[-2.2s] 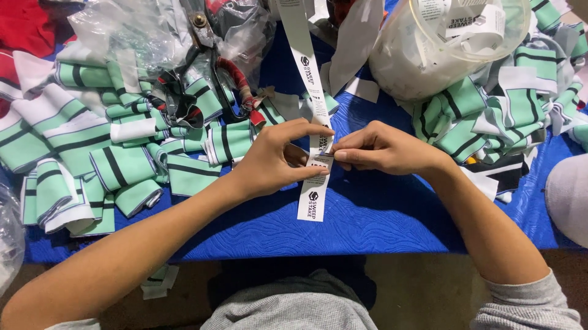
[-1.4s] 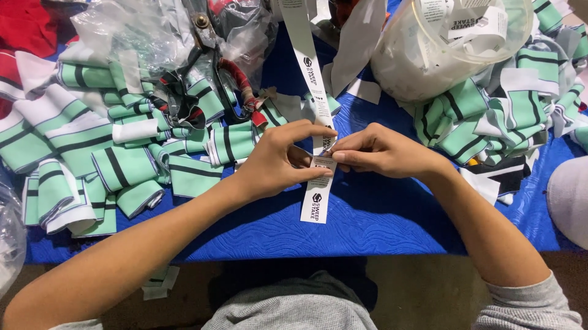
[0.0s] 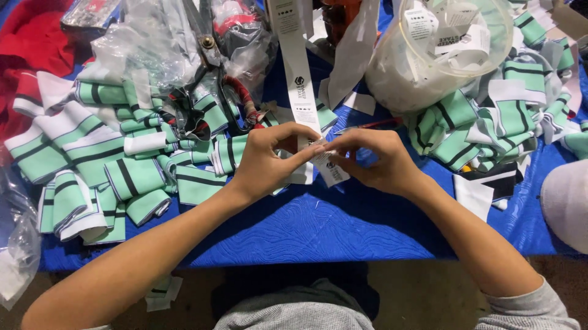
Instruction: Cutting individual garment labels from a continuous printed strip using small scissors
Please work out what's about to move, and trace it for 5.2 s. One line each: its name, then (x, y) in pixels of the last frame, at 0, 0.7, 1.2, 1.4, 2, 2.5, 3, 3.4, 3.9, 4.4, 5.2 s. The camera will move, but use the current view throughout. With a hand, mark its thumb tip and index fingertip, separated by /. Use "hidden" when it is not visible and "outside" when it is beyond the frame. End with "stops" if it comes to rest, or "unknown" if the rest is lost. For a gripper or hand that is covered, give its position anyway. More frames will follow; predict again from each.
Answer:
long white printed label strip: (300, 82) (304, 79) (301, 78) (299, 75) (301, 79) (309, 82) (298, 103) (311, 124) (316, 127) (312, 127) (310, 130)
small red-handled thread snips: (375, 125) (375, 125) (375, 125) (375, 125) (375, 125) (375, 125) (375, 125) (375, 125) (375, 125) (375, 125) (371, 137)
short white printed label: (331, 167) (501, 26) (462, 39) stops
left hand: (322, 149)/(323, 136) (324, 153)/(327, 135) (325, 161)/(320, 122) (321, 158)/(296, 93) (322, 159)/(325, 149) (325, 149)/(323, 149) (304, 130)/(300, 100) (326, 180)/(330, 157) (321, 148)/(307, 122) (323, 167)/(325, 150) (314, 171)/(326, 138)
right hand: (330, 159)/(322, 146) (499, 28)/(511, 26) (435, 59)/(432, 93) (423, 41)/(450, 96) (406, 89)/(403, 103) (329, 136)/(333, 156) (315, 217)/(334, 222) (345, 127)/(325, 150) (322, 139)/(322, 152) (317, 176)/(328, 189) (371, 143)/(373, 132)

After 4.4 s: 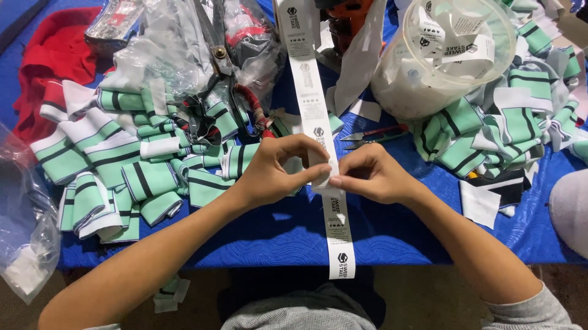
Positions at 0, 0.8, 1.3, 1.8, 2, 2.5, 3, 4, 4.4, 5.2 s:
long white printed label strip: (319, 133) (317, 137) (306, 133) (305, 136) (304, 138) (304, 143) (311, 141) (315, 138) (309, 131) (315, 138)
small red-handled thread snips: (375, 137) (376, 143) (352, 144) (350, 162) (348, 170) (350, 176) (348, 153) (344, 157) stops
left hand: (329, 172)/(332, 155) (321, 176)/(332, 144) (314, 149)/(315, 128) (292, 122)/(299, 109) (293, 119)/(291, 105) (307, 137)/(311, 114) (316, 149)/(323, 127) (320, 170)/(327, 140) (318, 157)/(321, 139) (316, 166)/(326, 141)
right hand: (324, 181)/(334, 194) (376, 149)/(379, 138) (354, 143)/(359, 167) (329, 181)/(342, 185) (330, 185)/(335, 188) (328, 187)/(325, 187) (351, 153)/(335, 156) (354, 162)/(336, 157) stops

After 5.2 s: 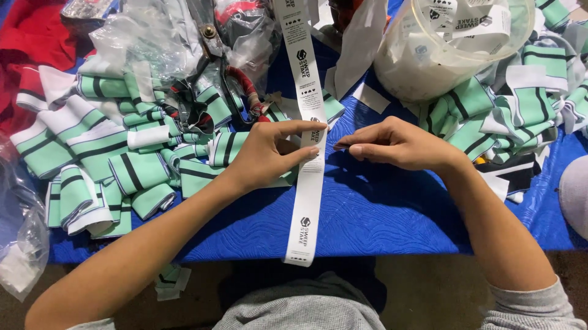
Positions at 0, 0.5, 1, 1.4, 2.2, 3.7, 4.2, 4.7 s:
long white printed label strip: (313, 124) (317, 125) (316, 124) (315, 122) (315, 123) (317, 122) (317, 122) (306, 76)
small red-handled thread snips: (344, 146) (340, 148) (334, 148) (332, 149) (331, 148) (323, 148) (321, 147) (326, 141)
right hand: (352, 149)/(335, 144) (346, 149)/(330, 151) (340, 149)/(328, 156) (339, 150)/(330, 158) (336, 149)/(343, 169) (325, 149)/(345, 170) (325, 149)/(344, 170) (331, 144)/(348, 166)

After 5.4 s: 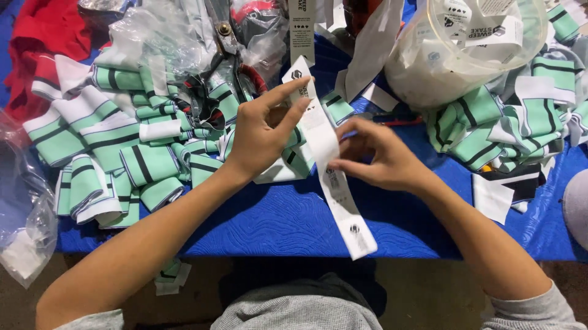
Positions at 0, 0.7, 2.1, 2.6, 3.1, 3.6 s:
long white printed label strip: (301, 41) (315, 65) (312, 61) stops
longer white printed label piece: (338, 188) (327, 154) (346, 119) (349, 115) (338, 134) (328, 143)
left hand: (303, 101)/(309, 80) (337, 145)/(328, 128) (329, 142)/(329, 135) (329, 132)/(326, 134) (327, 135)/(328, 132) (323, 123)/(332, 129)
right hand: (329, 169)/(329, 144) (352, 125)/(348, 127) (385, 96)/(367, 95) (379, 93)/(366, 100) (350, 126)/(356, 121) (324, 150)/(328, 130)

